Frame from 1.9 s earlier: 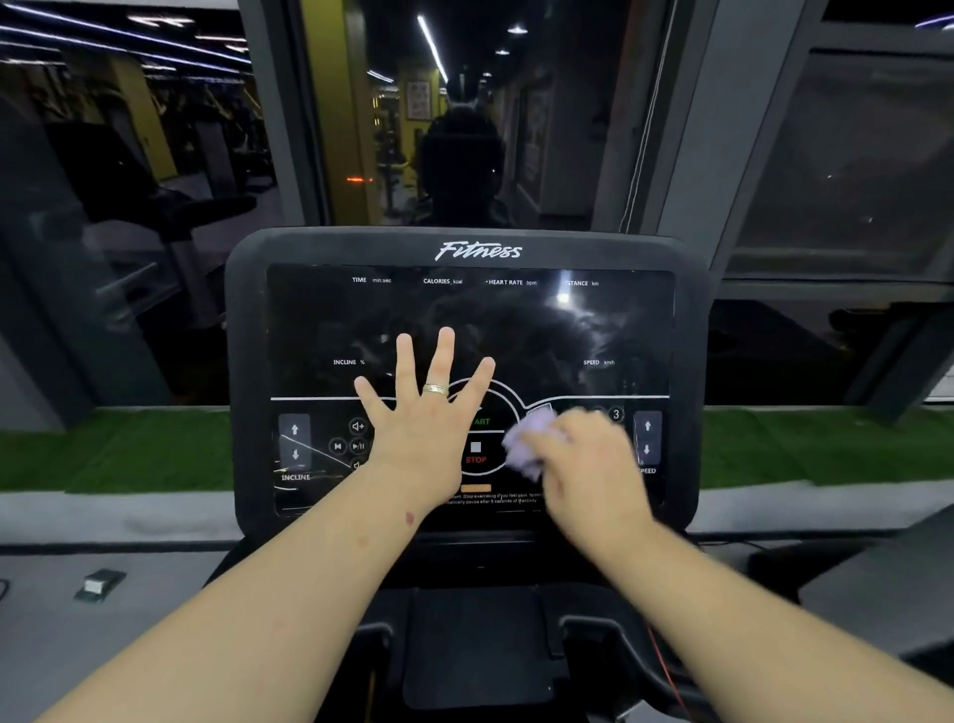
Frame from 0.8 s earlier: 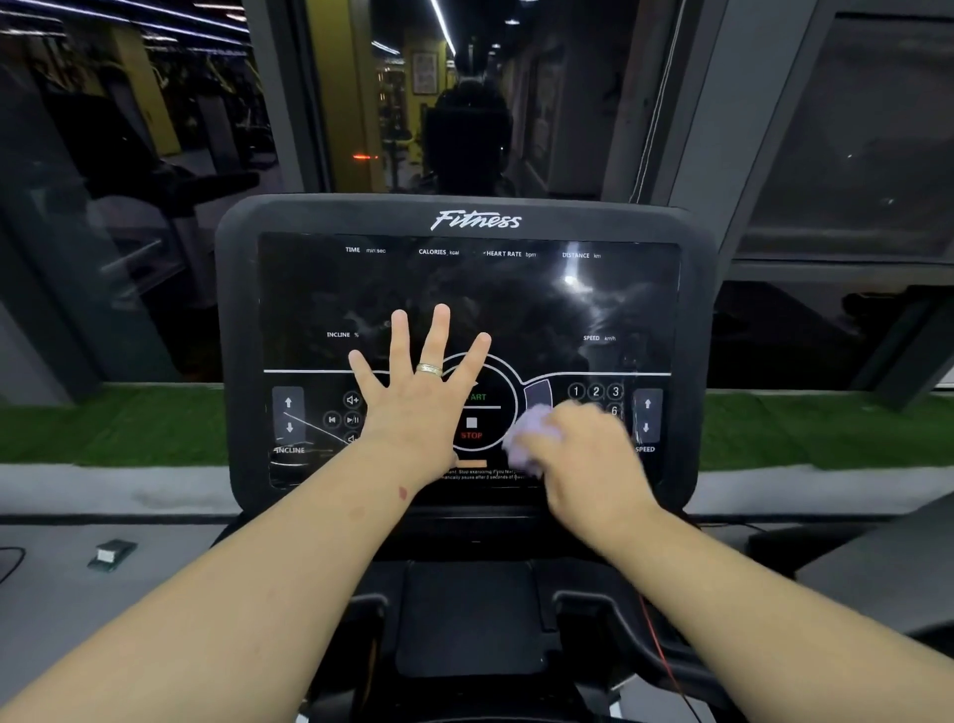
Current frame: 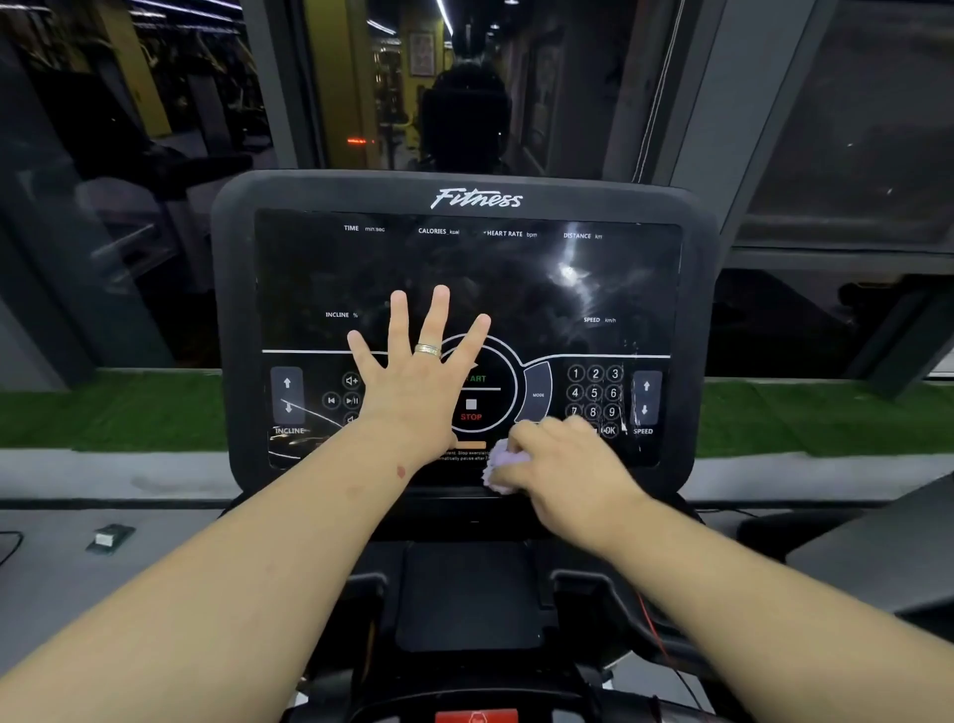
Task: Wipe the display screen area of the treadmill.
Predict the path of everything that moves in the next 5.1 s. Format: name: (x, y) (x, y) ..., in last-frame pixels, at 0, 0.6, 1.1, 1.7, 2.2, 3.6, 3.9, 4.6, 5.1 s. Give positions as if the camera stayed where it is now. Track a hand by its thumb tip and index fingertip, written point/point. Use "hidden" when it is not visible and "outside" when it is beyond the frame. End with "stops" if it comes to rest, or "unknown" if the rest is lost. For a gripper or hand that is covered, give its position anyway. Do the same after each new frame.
light purple cleaning cloth: (502, 467) (500, 381) (520, 428) (590, 356) (600, 394) (619, 421) (631, 405) (647, 370) (603, 423)
left hand: (443, 431)/(476, 312) (455, 433)/(470, 309) (471, 421)/(472, 302) (497, 418)/(513, 299) (506, 425)/(517, 299) (515, 428)/(525, 302) stops
right hand: (535, 490)/(507, 487) (520, 411)/(493, 388) (549, 444)/(522, 444) (616, 384)/(582, 364) (625, 414)/(593, 400) (653, 441)/(620, 421) (661, 432)/(637, 404) (673, 391)/(652, 369) (628, 446)/(608, 421)

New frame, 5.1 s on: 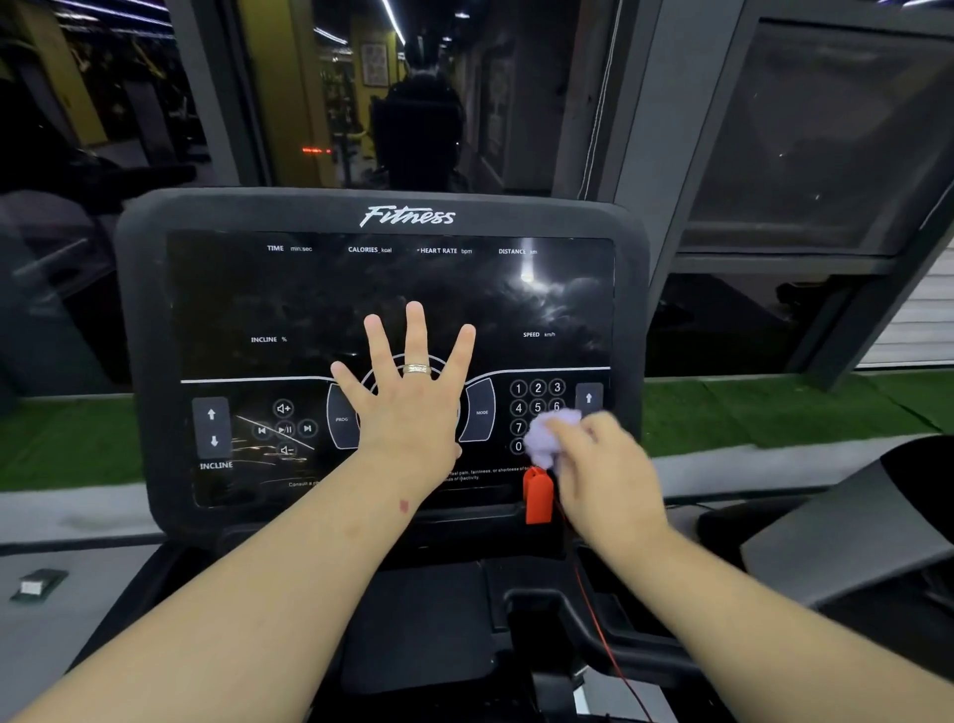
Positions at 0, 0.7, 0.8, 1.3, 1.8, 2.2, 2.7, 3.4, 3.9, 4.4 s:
light purple cleaning cloth: (549, 437) (538, 433) (520, 434) (523, 441) (566, 439) (583, 420) (593, 362) (579, 416) (587, 306) (583, 240)
left hand: (460, 446)/(462, 321) (459, 446)/(462, 320) (461, 446)/(462, 320) (461, 446)/(460, 321) (463, 446)/(462, 323) (476, 455)/(462, 325) (478, 455)/(461, 325) (481, 456)/(462, 326) (481, 449)/(460, 322) (487, 321)/(469, 203)
right hand: (573, 458)/(553, 434) (559, 454)/(532, 451) (544, 448)/(514, 448) (544, 444)/(515, 457) (594, 459)/(567, 433) (608, 440)/(593, 413) (619, 379)/(603, 355) (606, 430)/(580, 413) (615, 322)/(579, 302) (609, 257)/(581, 233)

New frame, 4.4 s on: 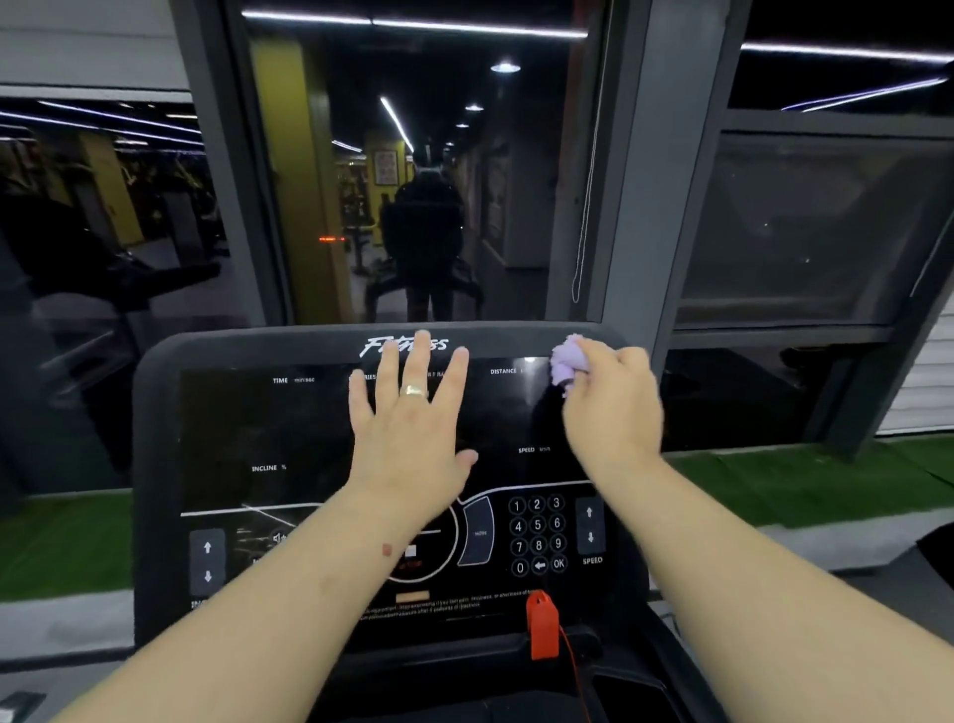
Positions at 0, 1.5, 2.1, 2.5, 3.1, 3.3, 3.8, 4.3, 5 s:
light purple cleaning cloth: (568, 361) (571, 386) (587, 422) (587, 391) (592, 423) (590, 384) (587, 401) (589, 388) (557, 382)
left hand: (479, 444)/(457, 339) (463, 377)/(463, 308) (504, 418)/(462, 311) (504, 419)/(463, 313) (503, 419)/(463, 311) (504, 419)/(463, 312) (503, 419)/(463, 312) (505, 417)/(463, 309) (490, 418)/(465, 302)
right hand: (594, 377)/(565, 354) (602, 402)/(579, 372) (605, 428)/(582, 398) (614, 403)/(595, 401) (616, 439)/(595, 441) (602, 391)/(590, 409) (604, 402)/(577, 399) (603, 404)/(578, 404) (587, 398)/(560, 384)

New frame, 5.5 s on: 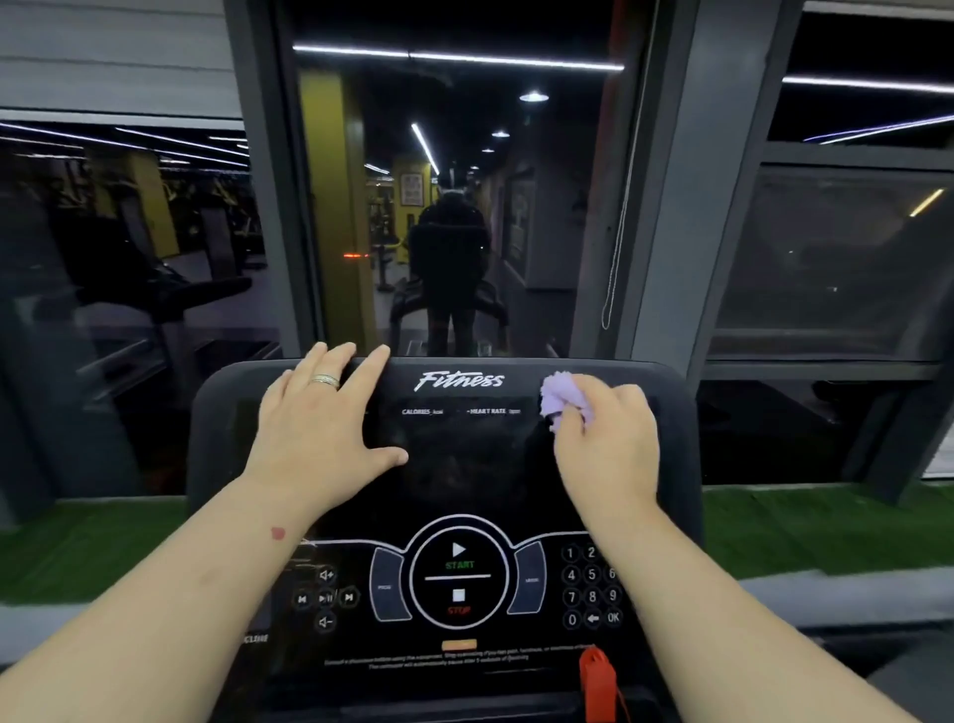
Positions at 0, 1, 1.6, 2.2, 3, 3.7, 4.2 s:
light purple cleaning cloth: (562, 398) (312, 449) (392, 412) (312, 426) (262, 403) (328, 425) (285, 451)
left hand: (418, 447)/(385, 334) (316, 473)/(278, 340) (302, 469)/(281, 339) (265, 451)/(286, 422) (236, 445)/(266, 416) (315, 467)/(332, 426) (256, 493)/(284, 455)
right hand: (591, 417)/(568, 398) (335, 464)/(317, 456) (413, 435)/(389, 422) (371, 380)/(372, 379) (389, 371)/(393, 374) stops

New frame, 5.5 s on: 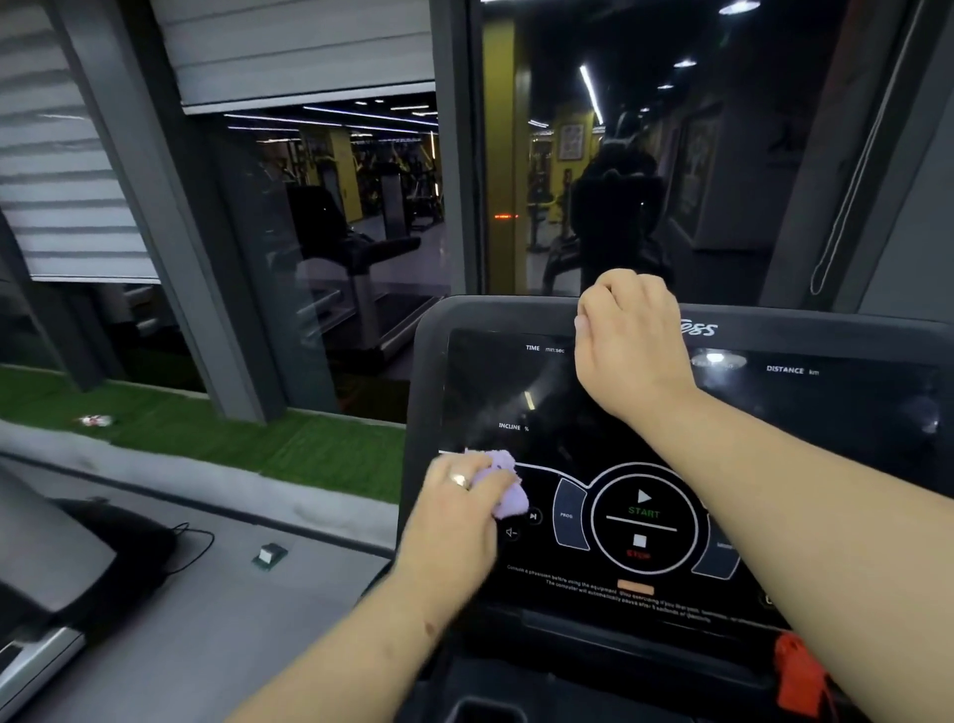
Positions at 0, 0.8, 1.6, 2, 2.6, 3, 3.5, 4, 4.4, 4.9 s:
light purple cleaning cloth: (499, 484) (522, 445) (524, 473) (575, 450) (691, 417) (718, 438) (776, 400) (650, 423) (749, 409) (850, 437)
left hand: (479, 501)/(514, 480) (512, 456)/(530, 444) (519, 487)/(528, 450) (529, 459)/(557, 365) (558, 390)/(604, 276) (560, 390)/(603, 280) (563, 386)/(604, 280) (564, 383)/(601, 281) (571, 392)/(606, 280) (683, 431)/(705, 289)
right hand: (589, 317)/(594, 318) (593, 316)/(595, 319) (540, 507)/(510, 455) (585, 484)/(571, 468) (710, 456)/(684, 427) (736, 455)/(716, 442) (780, 449)/(747, 446) (659, 492)/(640, 481) (782, 491)/(738, 428) (904, 532)/(853, 467)

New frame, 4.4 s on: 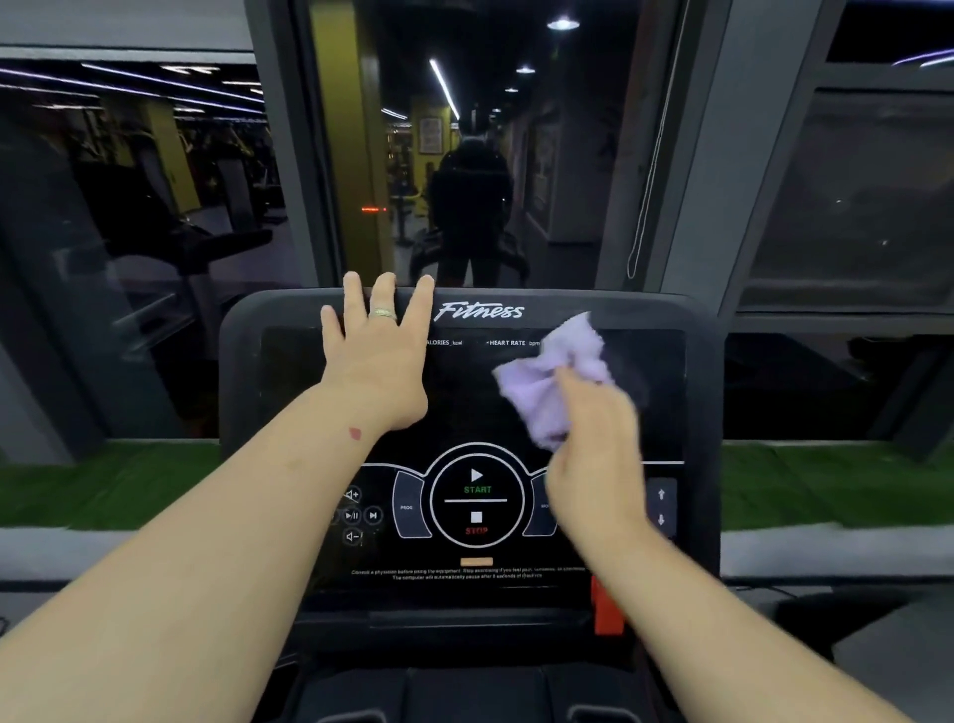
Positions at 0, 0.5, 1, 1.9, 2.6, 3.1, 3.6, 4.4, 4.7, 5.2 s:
light purple cleaning cloth: (555, 380) (632, 395) (626, 443) (479, 478) (321, 506) (312, 467) (252, 495) (222, 585) (305, 595) (288, 587)
left hand: (399, 383)/(421, 268) (505, 407)/(509, 274) (497, 396)/(518, 277) (397, 431)/(390, 278) (333, 410)/(331, 273) (286, 383)/(316, 277) (281, 379)/(313, 279) (287, 392)/(314, 282) stops
right hand: (583, 449)/(548, 398) (670, 466)/(635, 419) (675, 509)/(637, 449) (506, 513)/(487, 478) (348, 555)/(341, 522) (341, 476)/(330, 479) (279, 505)/(268, 511) (263, 613)/(243, 601) (355, 616)/(333, 614) (297, 625)/(312, 632)

